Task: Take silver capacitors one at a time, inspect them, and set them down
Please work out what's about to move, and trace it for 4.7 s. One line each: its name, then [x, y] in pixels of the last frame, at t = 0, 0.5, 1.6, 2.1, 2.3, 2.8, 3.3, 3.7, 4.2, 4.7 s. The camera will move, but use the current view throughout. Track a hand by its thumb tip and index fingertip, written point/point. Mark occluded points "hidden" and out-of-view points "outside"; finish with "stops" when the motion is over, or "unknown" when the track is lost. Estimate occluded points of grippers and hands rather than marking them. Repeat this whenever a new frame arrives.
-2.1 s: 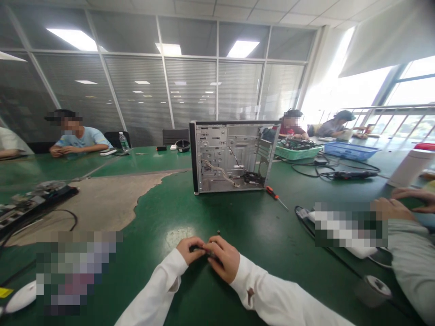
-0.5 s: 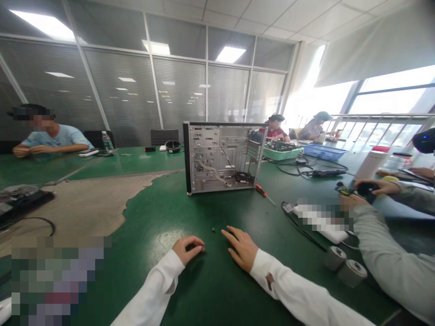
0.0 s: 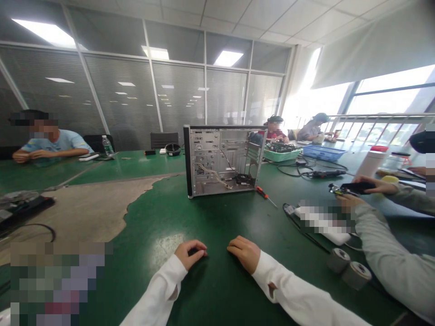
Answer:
silver cylindrical capacitor: [338, 261] [338, 261] [338, 261] [338, 261] [338, 261] [338, 261] [320, 245] [239, 245] [199, 240] [200, 240]
left hand: [205, 252]/[206, 251] [205, 251]/[206, 250] [204, 252]/[206, 251] [204, 251]/[206, 250] [204, 251]/[206, 250] [205, 252]/[206, 251] [204, 252]/[206, 251] [202, 253]/[205, 248] [200, 249]/[195, 229] [202, 246]/[202, 234]

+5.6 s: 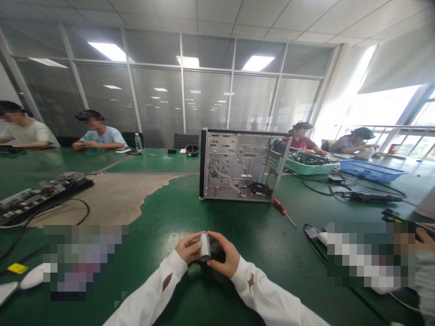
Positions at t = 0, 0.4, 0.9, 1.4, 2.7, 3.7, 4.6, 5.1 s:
silver cylindrical capacitor: [205, 246] [204, 247] [205, 253] [210, 246] [211, 244] [213, 244] [204, 252] [200, 250]
left hand: [201, 243]/[204, 234] [202, 242]/[204, 236] [204, 241]/[207, 244] [204, 239]/[207, 251] [206, 243]/[205, 254] [207, 245]/[208, 243] [205, 249]/[206, 243] [199, 243]/[206, 238]
right hand: [211, 265]/[209, 234] [209, 265]/[210, 235] [208, 267]/[208, 240] [213, 252]/[210, 242] [219, 236]/[206, 245] [216, 249]/[215, 238] [207, 271]/[208, 239] [206, 270]/[208, 239]

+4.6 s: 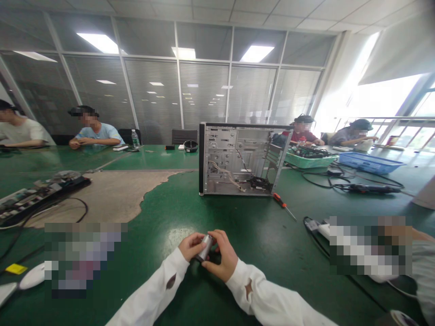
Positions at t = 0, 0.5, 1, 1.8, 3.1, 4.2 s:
silver cylindrical capacitor: [205, 248] [201, 246] [203, 246] [206, 245] [213, 238] [208, 244]
left hand: [206, 245]/[206, 239] [200, 239]/[206, 234] [201, 240]/[209, 237] [204, 235]/[208, 242] [207, 247]/[205, 246] [205, 250]/[208, 245]
right hand: [208, 266]/[209, 235] [207, 265]/[208, 235] [208, 263]/[209, 233] [210, 254]/[209, 236] [219, 236]/[215, 231] [210, 254]/[209, 239]

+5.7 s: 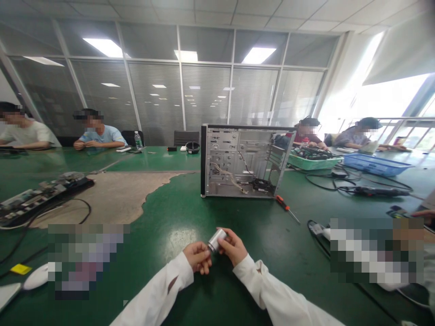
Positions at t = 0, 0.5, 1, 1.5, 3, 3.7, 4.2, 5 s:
silver cylindrical capacitor: [217, 240] [213, 242] [212, 248] [211, 248] [211, 249] [209, 245] [204, 242] [204, 243]
left hand: [211, 252]/[207, 254] [202, 240]/[198, 245] [205, 244]/[203, 241] [213, 258]/[211, 238] [213, 259]/[212, 242] [210, 255]/[210, 240] [205, 248]/[204, 235] [192, 251]/[204, 234]
right hand: [219, 240]/[217, 230] [215, 249]/[218, 238] [211, 262]/[210, 238] [219, 249]/[214, 238] [216, 248]/[212, 243] [222, 238]/[219, 235] [225, 243]/[223, 242] [236, 225]/[235, 222]

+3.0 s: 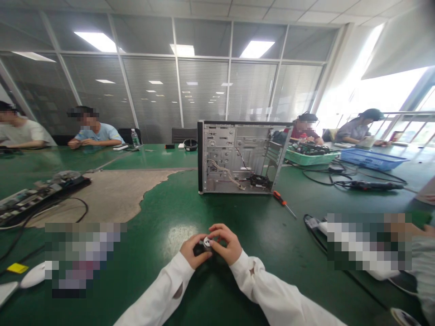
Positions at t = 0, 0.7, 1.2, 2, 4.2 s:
silver cylindrical capacitor: [207, 244] [206, 241] [201, 238] [201, 239] [366, 296]
left hand: [210, 255]/[209, 238] [207, 251]/[207, 236] [202, 244]/[201, 231] [189, 247]/[201, 231] [202, 248]/[207, 243]
right hand: [213, 244]/[208, 239] [218, 234]/[215, 231] [222, 239]/[220, 238] [233, 221]/[232, 218] [351, 306]/[363, 286]

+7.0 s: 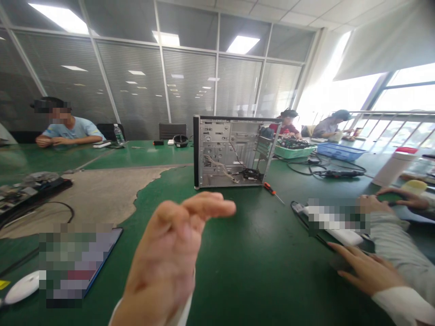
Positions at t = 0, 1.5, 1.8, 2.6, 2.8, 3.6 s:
silver cylindrical capacitor: hidden [202, 229] [203, 229] [207, 231] [206, 230] [211, 232]
left hand: [197, 235]/[192, 215] [205, 235]/[202, 224] [206, 235]/[205, 224] [209, 239]/[211, 224] [207, 238]/[208, 222] [211, 237]/[206, 221]
right hand: [344, 266]/[330, 246] [219, 232]/[216, 217] [220, 241]/[212, 219] [220, 242]/[213, 218] [220, 243]/[213, 217] [218, 248]/[213, 219]

